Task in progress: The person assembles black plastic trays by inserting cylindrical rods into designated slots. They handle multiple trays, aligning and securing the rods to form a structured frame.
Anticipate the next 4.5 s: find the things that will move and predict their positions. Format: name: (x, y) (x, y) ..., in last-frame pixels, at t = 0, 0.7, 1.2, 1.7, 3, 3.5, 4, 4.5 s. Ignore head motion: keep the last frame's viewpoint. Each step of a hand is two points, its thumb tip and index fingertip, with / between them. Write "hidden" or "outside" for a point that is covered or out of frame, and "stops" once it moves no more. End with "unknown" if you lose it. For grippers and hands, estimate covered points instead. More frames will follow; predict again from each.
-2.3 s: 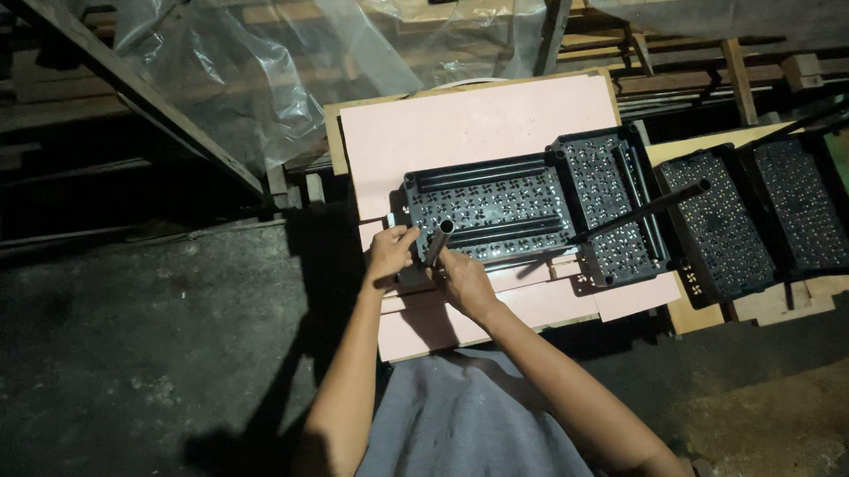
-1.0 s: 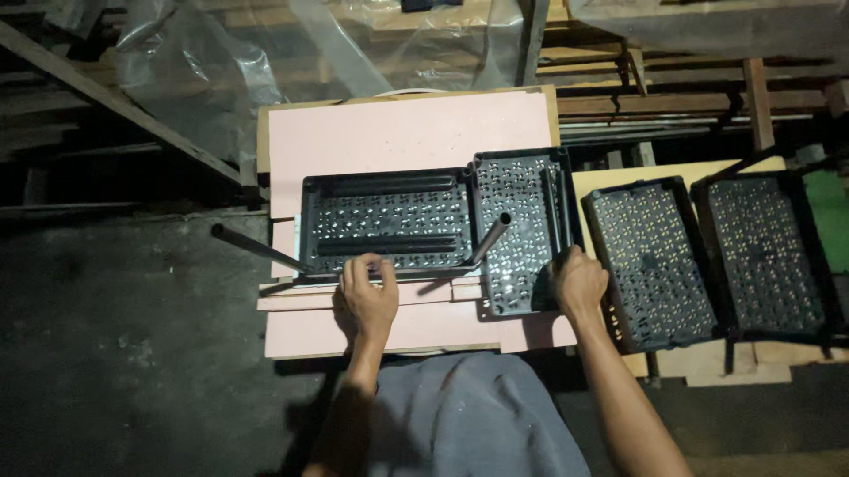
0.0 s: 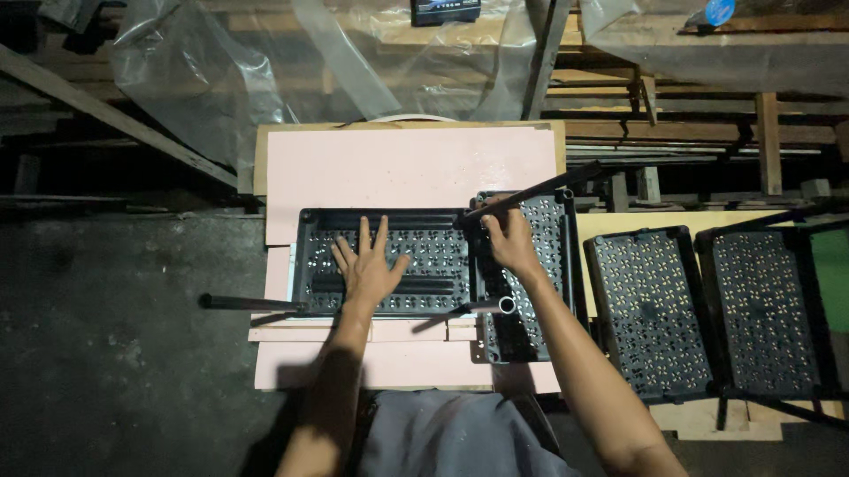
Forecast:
black cylindrical rod: (531, 193) (502, 167) (484, 174) stops
black cylindrical rod: (566, 258) (566, 258) (566, 258) (566, 258) (594, 231) (385, 266) (360, 173) (334, 171)
left hand: (408, 258)/(384, 216) (408, 256)/(385, 216) (408, 255)/(385, 216) (408, 257)/(385, 217) (413, 268)/(409, 254) (397, 275)/(408, 271) (210, 223)/(224, 204) (307, 240)/(305, 206)
right hand: (488, 216)/(491, 202) (478, 204)/(478, 189) (472, 208)/(474, 190) (467, 210)/(478, 199) (589, 269)/(585, 243) (425, 330)/(418, 308) (357, 249)/(355, 238) (314, 206)/(321, 192)

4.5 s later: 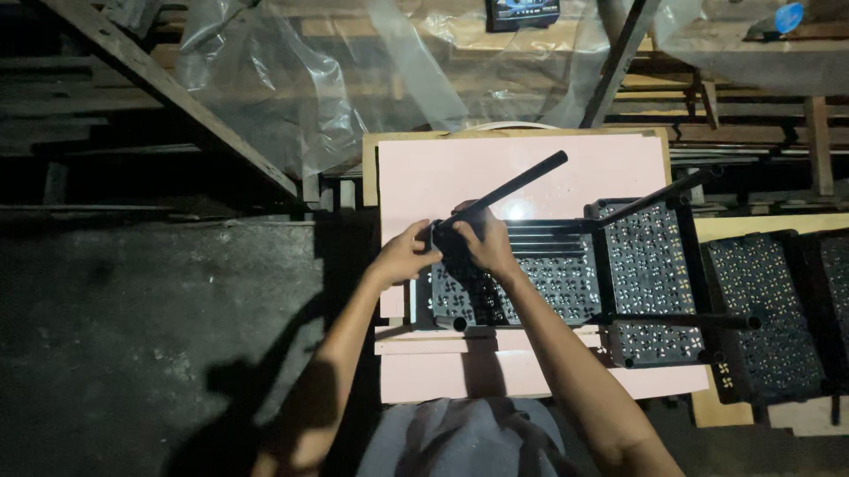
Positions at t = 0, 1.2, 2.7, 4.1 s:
black cylindrical rod: (504, 189) (444, 193) (464, 205) (464, 205)
black cylindrical rod: hidden hidden (582, 329) (817, 359)
left hand: (439, 256)/(425, 221) (439, 255)/(430, 229) (577, 346)/(566, 334) (594, 351)/(580, 345)
right hand: (458, 222)/(462, 208) (434, 221)/(444, 209) (594, 363)/(582, 348) (719, 360)/(721, 348)

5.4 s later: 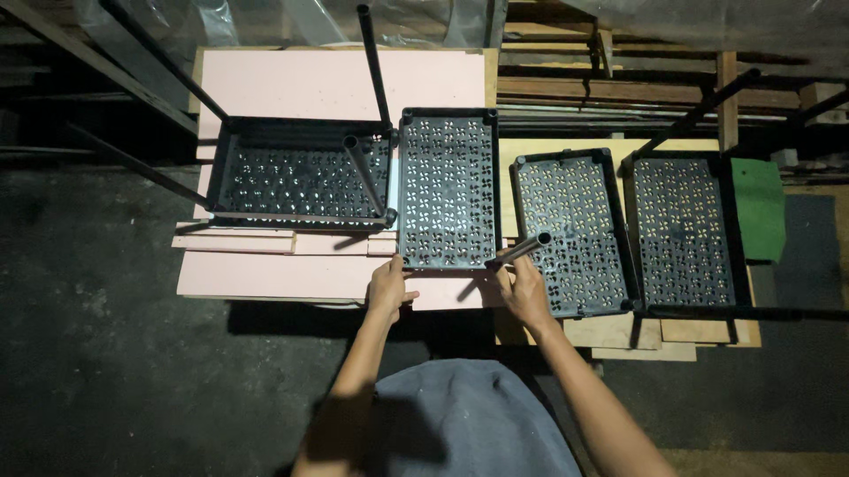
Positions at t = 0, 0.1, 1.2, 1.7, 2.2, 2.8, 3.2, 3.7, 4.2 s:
black cylindrical rod: (305, 143) (305, 143) (305, 143) (305, 143) (322, 151) (282, 189) (386, 276) (461, 247) (431, 242)
left hand: (397, 254)/(406, 261) (397, 255)/(407, 262) (392, 255)/(384, 256) (294, 208)/(278, 182) (307, 227)/(299, 192) (314, 224)/(306, 214) (385, 284)/(377, 268) (402, 260)/(408, 258) (408, 259)/(415, 256)
right hand: (498, 265)/(500, 253) (500, 265)/(498, 251) (495, 271)/(510, 253) (342, 233)/(347, 217) (365, 165)/(363, 146) (331, 236)/(332, 225) (392, 294)/(390, 281) (416, 257)/(417, 244) (415, 259)/(406, 246)

